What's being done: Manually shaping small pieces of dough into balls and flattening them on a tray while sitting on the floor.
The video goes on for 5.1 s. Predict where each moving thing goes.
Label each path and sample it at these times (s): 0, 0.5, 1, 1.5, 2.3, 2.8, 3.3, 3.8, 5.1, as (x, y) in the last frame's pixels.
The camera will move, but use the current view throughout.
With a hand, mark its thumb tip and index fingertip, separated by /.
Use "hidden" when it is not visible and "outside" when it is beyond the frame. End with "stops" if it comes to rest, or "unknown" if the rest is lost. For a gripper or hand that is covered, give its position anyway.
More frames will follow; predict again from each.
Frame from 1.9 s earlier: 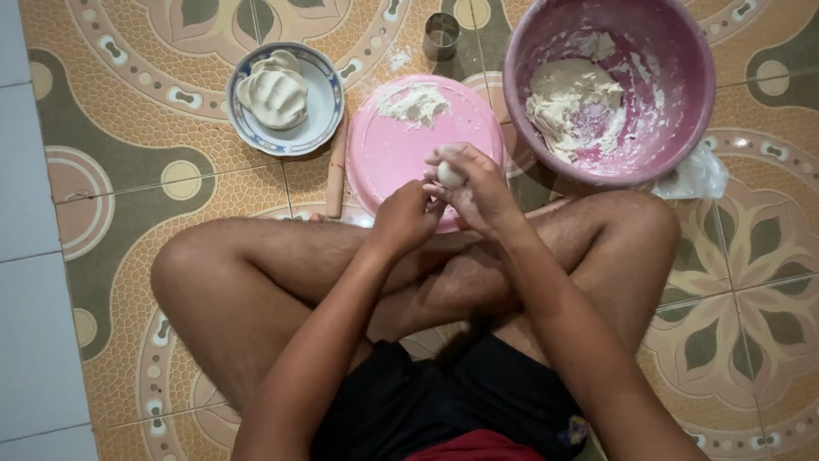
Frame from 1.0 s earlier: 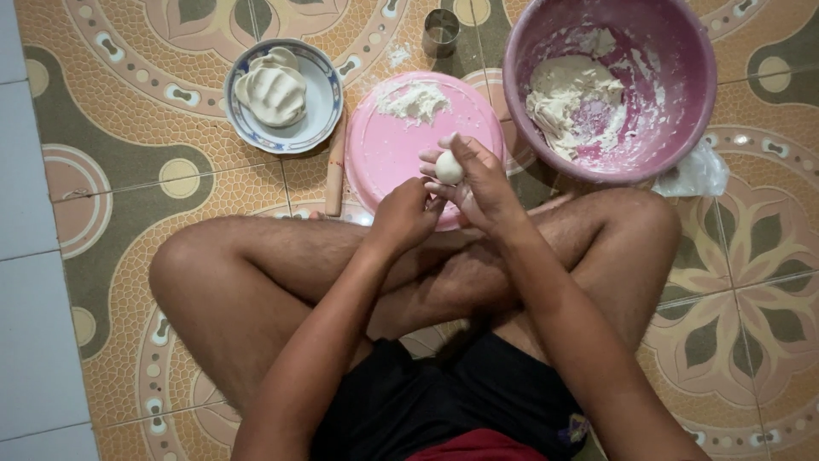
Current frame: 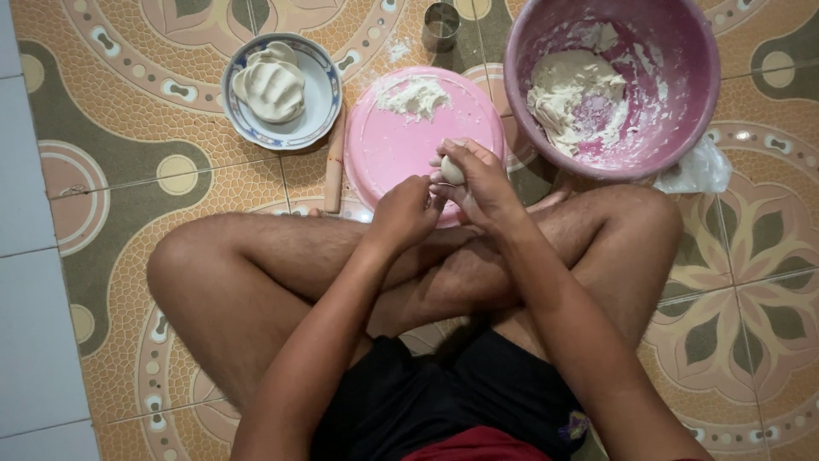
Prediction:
right hand: (446, 141)/(446, 149) (447, 138)/(440, 153) (444, 139)/(439, 150) (446, 135)/(438, 147) (450, 137)/(443, 138) (450, 136)/(441, 144) (452, 129)/(439, 147) (449, 131)/(439, 147) (430, 143)/(422, 156)

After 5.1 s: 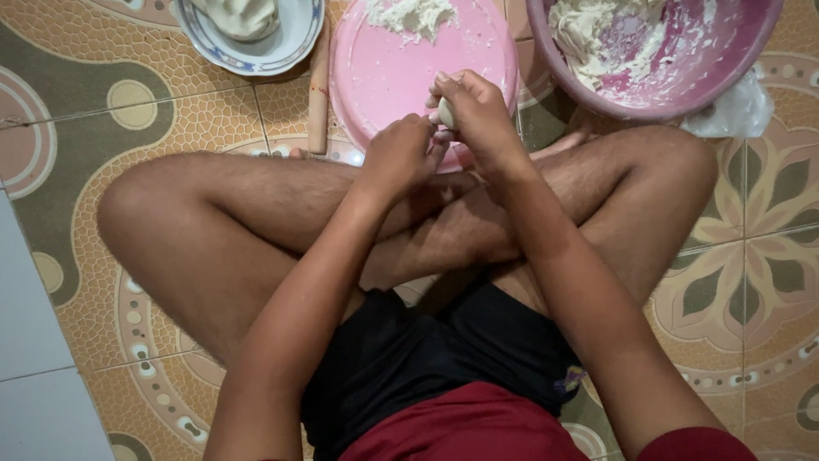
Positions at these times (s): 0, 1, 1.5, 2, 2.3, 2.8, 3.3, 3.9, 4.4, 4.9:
right hand: (442, 79)/(430, 96) (437, 82)/(429, 100) (434, 85)/(426, 101) (436, 88)/(428, 105) (436, 88)/(429, 107) (435, 89)/(431, 105) (439, 92)/(430, 104) (438, 100)/(431, 114) (433, 94)/(429, 113) (432, 92)/(429, 113)

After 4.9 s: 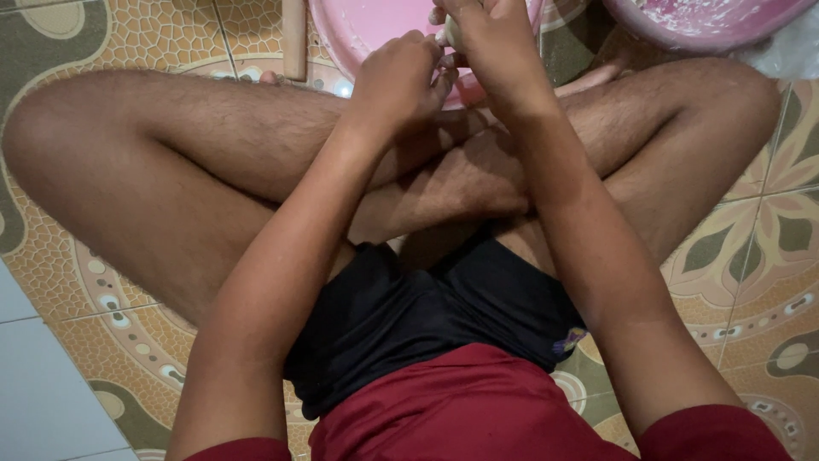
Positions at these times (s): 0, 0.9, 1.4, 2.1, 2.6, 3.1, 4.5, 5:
small white dough piece: (452, 32) (454, 10) outside outside outside outside (526, 3) outside
left hand: (444, 68)/(432, 72) (449, 45)/(432, 51) (452, 37)/(435, 34) (441, 8)/outside (454, 13)/(447, 2) (450, 27)/outside (451, 28)/(440, 5) (450, 26)/(440, 7)
right hand: outside/(435, 19) outside/(437, 11) outside outside outside outside outside outside

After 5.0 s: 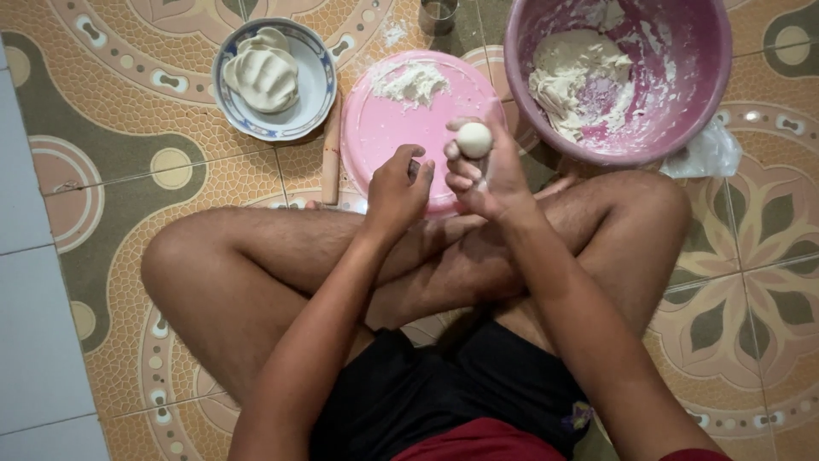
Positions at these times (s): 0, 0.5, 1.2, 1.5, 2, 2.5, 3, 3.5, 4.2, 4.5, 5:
small white dough piece: (473, 140) (458, 138) (465, 146) (470, 148) (464, 145) (457, 141) (434, 146) (431, 141) (424, 151) (432, 145) (433, 144)
right hand: (489, 107)/(453, 121) (469, 112)/(455, 112) (488, 104)/(447, 129) (480, 106)/(457, 120) (469, 109)/(449, 132) (465, 115)/(452, 122) (446, 122)/(428, 116) (438, 135)/(439, 139) (429, 143)/(429, 141) (438, 136)/(439, 137) (429, 140)/(437, 139)

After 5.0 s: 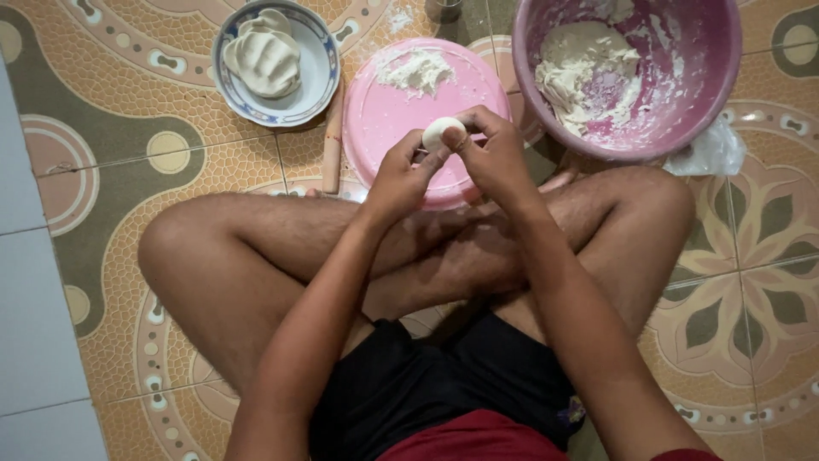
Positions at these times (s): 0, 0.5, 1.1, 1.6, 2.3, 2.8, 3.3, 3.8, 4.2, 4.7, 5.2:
left hand: (454, 151)/(447, 145) (453, 158)/(450, 151) (452, 156)/(449, 156) (454, 163)/(456, 164) (449, 165)/(448, 155) (445, 157)/(444, 150) (434, 143)/(436, 143) (433, 133)/(432, 133) (450, 149)/(444, 148) (457, 159)/(448, 158) (450, 163)/(447, 157)

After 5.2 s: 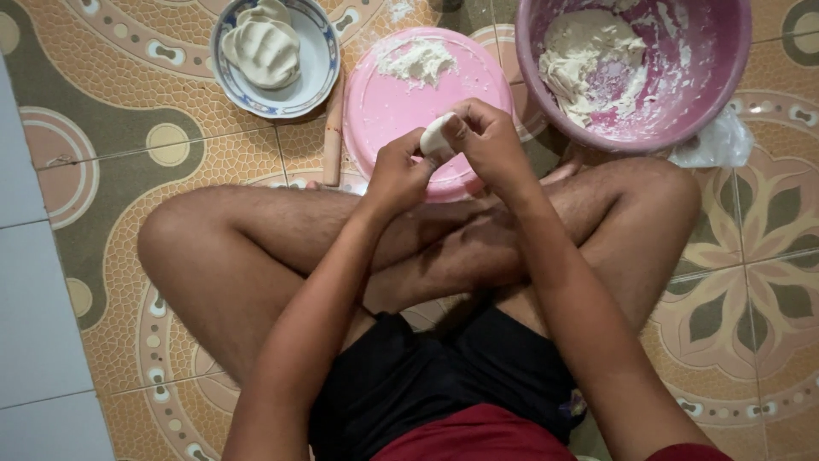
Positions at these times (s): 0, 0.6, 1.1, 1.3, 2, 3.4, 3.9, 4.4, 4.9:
small white dough piece: (439, 136) (439, 138) (440, 131) (437, 133) (436, 140) (431, 145) stops
left hand: (450, 155)/(447, 149) (458, 160)/(449, 150) (439, 136)/(435, 130) (447, 143)/(441, 143) (455, 156)/(450, 152) (447, 143)/(440, 153) (445, 154)/(438, 165) stops
right hand: (443, 115)/(445, 130) (444, 118)/(447, 132) (447, 110)/(453, 131) (443, 115)/(449, 129) (437, 121)/(442, 134) (437, 109)/(441, 141) (426, 119)/(430, 132) stops

